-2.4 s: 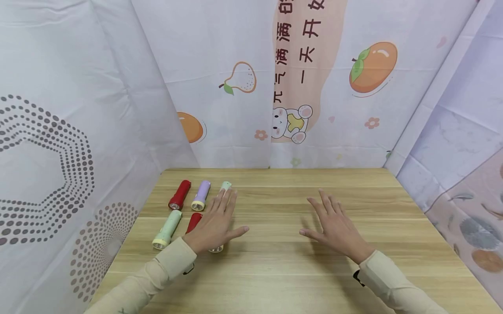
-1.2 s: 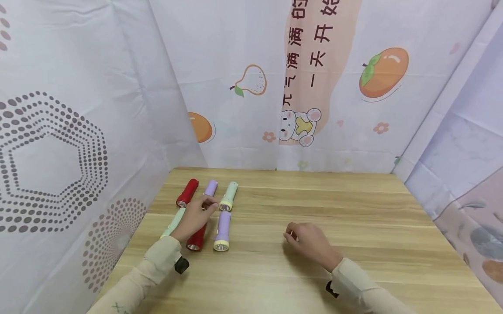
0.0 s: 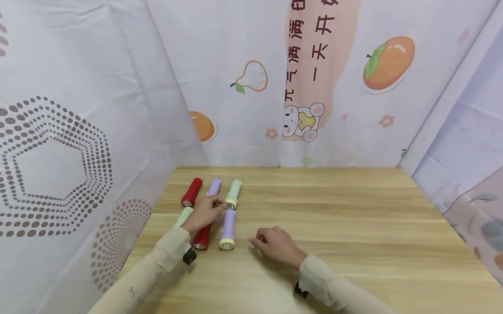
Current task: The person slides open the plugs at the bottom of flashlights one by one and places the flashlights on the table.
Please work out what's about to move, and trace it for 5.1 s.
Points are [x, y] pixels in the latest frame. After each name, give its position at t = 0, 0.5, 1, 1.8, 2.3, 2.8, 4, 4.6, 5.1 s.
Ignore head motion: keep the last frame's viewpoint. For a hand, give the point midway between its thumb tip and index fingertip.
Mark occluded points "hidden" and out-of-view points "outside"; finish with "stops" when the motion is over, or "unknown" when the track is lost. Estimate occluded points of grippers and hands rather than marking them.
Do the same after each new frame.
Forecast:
purple flashlight with yellow rim: [229, 229] [229, 229] [229, 229] [227, 224] [231, 225] [231, 228] [240, 231] [253, 231] [273, 233]
left hand: [223, 207] [223, 209] [224, 208] [225, 212] [227, 214] [228, 215] [239, 211] [253, 209] [267, 212]
right hand: [251, 247] [240, 246] [235, 242] [229, 243] [227, 246] [226, 246] [236, 247] [250, 245] [266, 246]

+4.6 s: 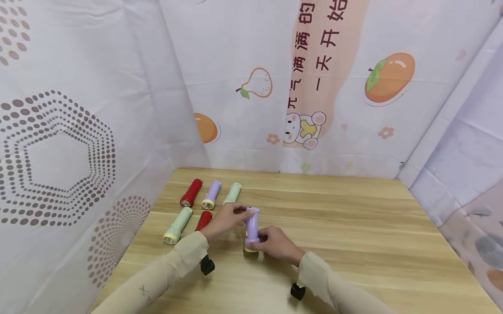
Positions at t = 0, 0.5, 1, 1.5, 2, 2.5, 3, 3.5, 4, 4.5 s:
purple flashlight with yellow rim: [252, 229] [267, 230] [280, 230] [289, 234] [291, 234] [294, 238] [296, 242] stops
left hand: [251, 212] [265, 215] [279, 217] [288, 223] [292, 224] [295, 229] [298, 235] [299, 239] [297, 233] [297, 233]
right hand: [246, 248] [262, 249] [274, 248] [283, 251] [287, 251] [289, 253] [290, 253] [291, 252] stops

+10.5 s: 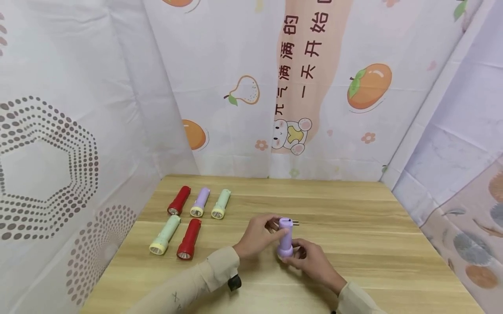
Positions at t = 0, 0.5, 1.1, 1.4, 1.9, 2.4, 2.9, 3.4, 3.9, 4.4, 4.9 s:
purple flashlight with yellow rim: [285, 238] [294, 232] [300, 228] [305, 225] [312, 222] [322, 222] [332, 221] [341, 225] stops
left hand: [287, 227] [294, 219] [300, 216] [304, 212] [312, 209] [322, 211] [330, 209] [341, 213] [341, 218] [341, 221] [339, 227]
right hand: [285, 255] [292, 247] [298, 244] [304, 240] [311, 237] [321, 238] [331, 237] [342, 241] stops

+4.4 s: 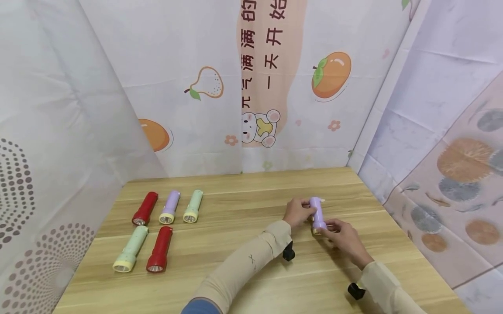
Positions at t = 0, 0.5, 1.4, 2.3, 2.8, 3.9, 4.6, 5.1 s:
left hand: [315, 209] [313, 215] [298, 217] [255, 227] [248, 236] [218, 213] [196, 193] [195, 192]
right hand: [320, 229] [320, 227] [324, 220] [289, 229] [272, 243] [240, 239] [216, 238] [203, 236]

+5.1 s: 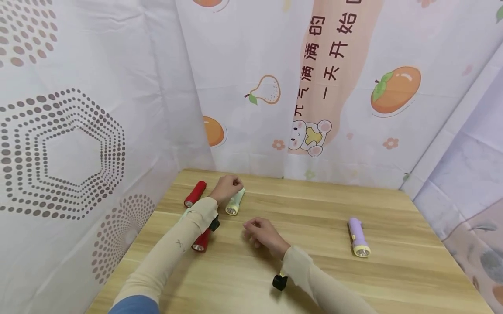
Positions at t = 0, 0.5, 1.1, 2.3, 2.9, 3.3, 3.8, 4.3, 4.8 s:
mint green flashlight with yellow rim: [236, 201] [236, 201] [235, 200] [234, 199] [233, 198] [233, 199] [238, 200] [247, 207] [256, 216]
left hand: [240, 187] [235, 188] [237, 190] [233, 189] [232, 187] [233, 187] [237, 187] [246, 194] [254, 202]
right hand: [242, 228] [236, 223] [233, 215] [229, 210] [229, 211] [230, 211] [237, 212] [245, 221] [255, 231]

